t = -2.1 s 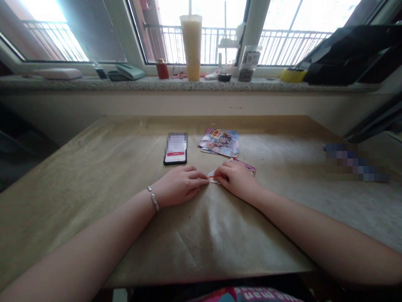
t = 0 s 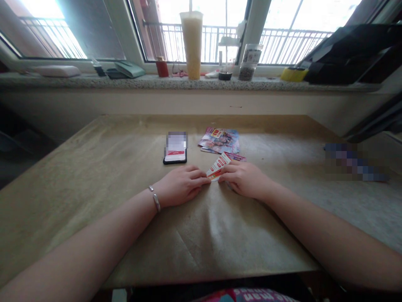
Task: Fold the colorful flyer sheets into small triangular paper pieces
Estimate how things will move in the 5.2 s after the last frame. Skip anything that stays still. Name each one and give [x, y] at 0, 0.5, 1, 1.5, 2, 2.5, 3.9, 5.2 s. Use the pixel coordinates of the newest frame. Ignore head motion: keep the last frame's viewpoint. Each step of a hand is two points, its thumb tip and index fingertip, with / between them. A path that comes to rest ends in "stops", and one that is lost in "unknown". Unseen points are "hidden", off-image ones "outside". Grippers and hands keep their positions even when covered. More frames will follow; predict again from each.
left hand: [201, 187]/[212, 184] [202, 188]/[211, 184] [199, 185]/[205, 186] stops
right hand: [227, 180]/[218, 183] [229, 180]/[221, 183] [235, 179]/[227, 183] [243, 177]/[232, 182] [251, 177]/[240, 183] [256, 175]/[248, 182] [235, 181]/[224, 184] [234, 176]/[228, 162]

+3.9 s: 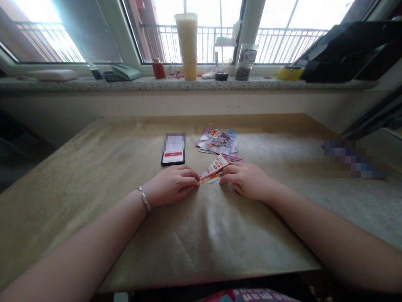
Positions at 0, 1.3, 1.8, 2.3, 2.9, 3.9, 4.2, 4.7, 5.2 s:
colorful square flyer sheet: [222, 169] [218, 170] [215, 170] [215, 174] [212, 174] [208, 175] [208, 175] [210, 174] [209, 168]
left hand: [195, 186]/[201, 188] [192, 185]/[199, 188] [193, 184]/[200, 187] [194, 187]/[204, 188] [198, 188]/[204, 183] [189, 184]/[199, 183] [192, 187]/[201, 187] [192, 185]/[200, 182] [189, 179]/[190, 179]
right hand: [232, 182]/[221, 185] [231, 176]/[224, 163] [237, 169]/[226, 169] [231, 178]/[233, 181] [229, 179]/[217, 180] [225, 191]/[219, 186] [229, 185]/[225, 188] [231, 180]/[229, 184] [234, 176]/[232, 179]

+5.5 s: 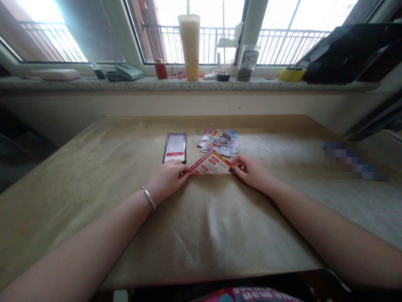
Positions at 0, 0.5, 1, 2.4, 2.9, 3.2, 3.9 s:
left hand: [190, 173]/[189, 174] [195, 171]/[186, 175] [187, 172]/[182, 176] [196, 181]/[200, 180] [200, 188]/[205, 186] [199, 189]/[199, 189] [197, 190]/[197, 192]
right hand: [233, 168]/[232, 168] [226, 171]/[230, 164] [235, 172]/[235, 170] [232, 180]/[229, 181] [227, 182]/[223, 185] [225, 184]/[223, 187] [224, 184]/[222, 188]

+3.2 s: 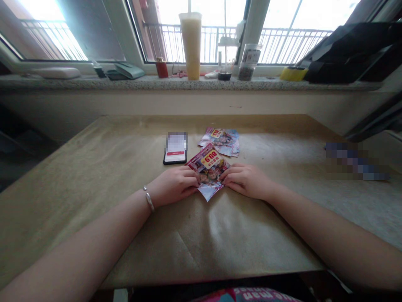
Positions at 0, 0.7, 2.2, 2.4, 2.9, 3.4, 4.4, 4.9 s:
left hand: [199, 188]/[199, 189] [198, 190]/[198, 191] [199, 180]/[194, 183] [197, 179]/[192, 182] [196, 177]/[192, 178] [196, 176]/[191, 178] [199, 183]/[200, 179] [200, 182]/[199, 181]
right hand: [226, 184]/[224, 187] [225, 184]/[223, 188] [221, 182]/[218, 183] [219, 182]/[216, 183] [219, 181]/[216, 183] [219, 181]/[215, 181] [220, 177]/[215, 177] [221, 178]/[215, 177]

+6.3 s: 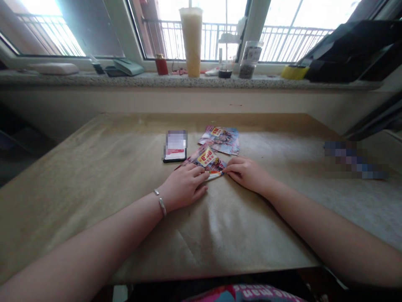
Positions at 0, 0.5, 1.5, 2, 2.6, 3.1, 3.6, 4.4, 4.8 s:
right hand: [227, 172]/[222, 174] [227, 174]/[223, 175] [227, 172]/[223, 175] [226, 174]/[221, 175] [224, 177]/[216, 178] [225, 181]/[218, 178] [235, 174]/[225, 176] [245, 170]/[233, 173] [247, 170]/[235, 173]

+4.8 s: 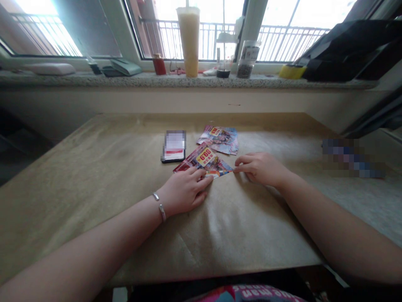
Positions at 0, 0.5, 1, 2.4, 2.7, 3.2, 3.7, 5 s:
left hand: [208, 193]/[214, 179] [208, 193]/[214, 179] [208, 194]/[216, 178] [195, 188]/[206, 187] [189, 187]/[202, 190] [184, 188]/[196, 193] [179, 188]/[190, 196] [188, 189]/[194, 193]
right hand: [245, 170]/[234, 173] [236, 172]/[226, 173] [228, 178]/[214, 180] [227, 177]/[215, 181] [227, 177]/[215, 180] [228, 178]/[215, 181] stops

